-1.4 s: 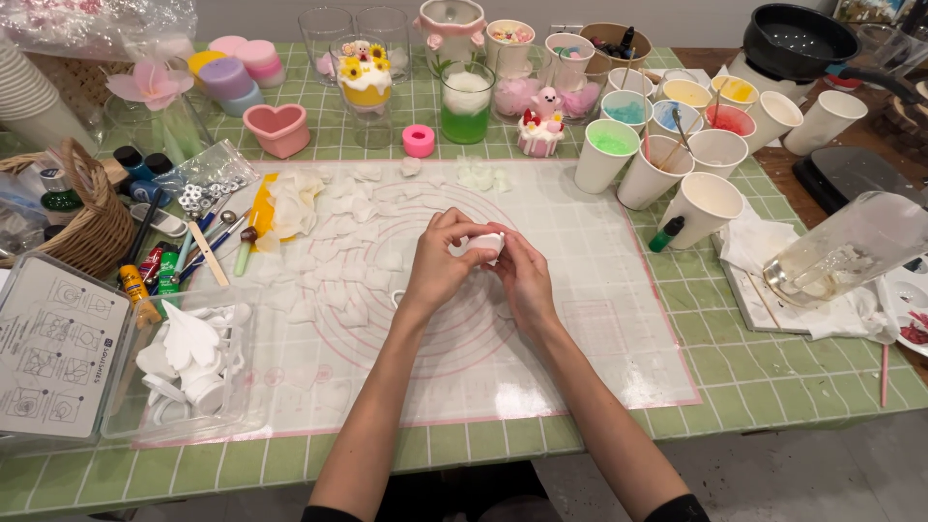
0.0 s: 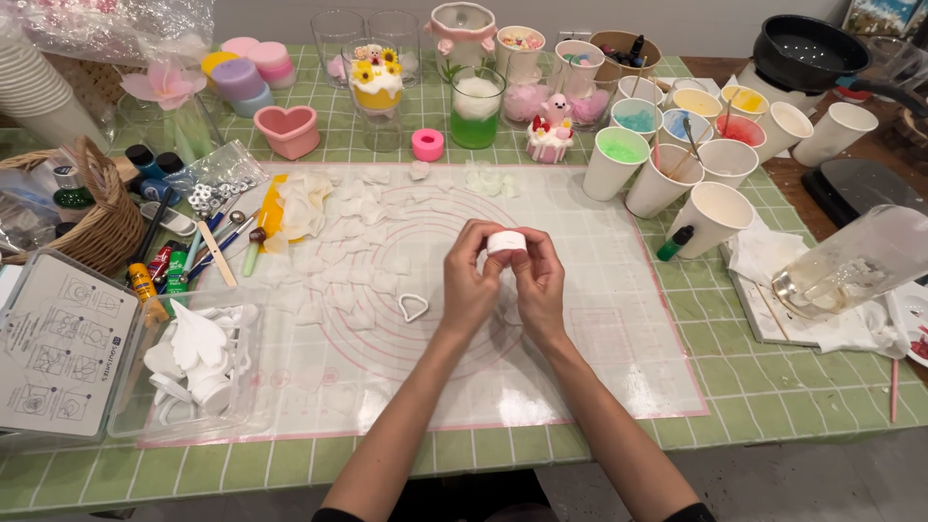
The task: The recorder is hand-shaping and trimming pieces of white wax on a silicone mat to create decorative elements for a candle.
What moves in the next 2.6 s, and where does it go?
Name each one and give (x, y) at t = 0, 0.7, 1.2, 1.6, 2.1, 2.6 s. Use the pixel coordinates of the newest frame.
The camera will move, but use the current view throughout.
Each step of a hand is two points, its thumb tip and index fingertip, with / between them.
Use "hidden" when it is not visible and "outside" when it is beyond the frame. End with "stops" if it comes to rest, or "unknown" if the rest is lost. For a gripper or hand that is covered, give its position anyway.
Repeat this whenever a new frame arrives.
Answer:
right hand: (515, 248)/(512, 233) (518, 249)/(513, 249) (520, 246)/(520, 215) (509, 257)/(511, 234) (502, 263)/(506, 254) (500, 264)/(504, 254)

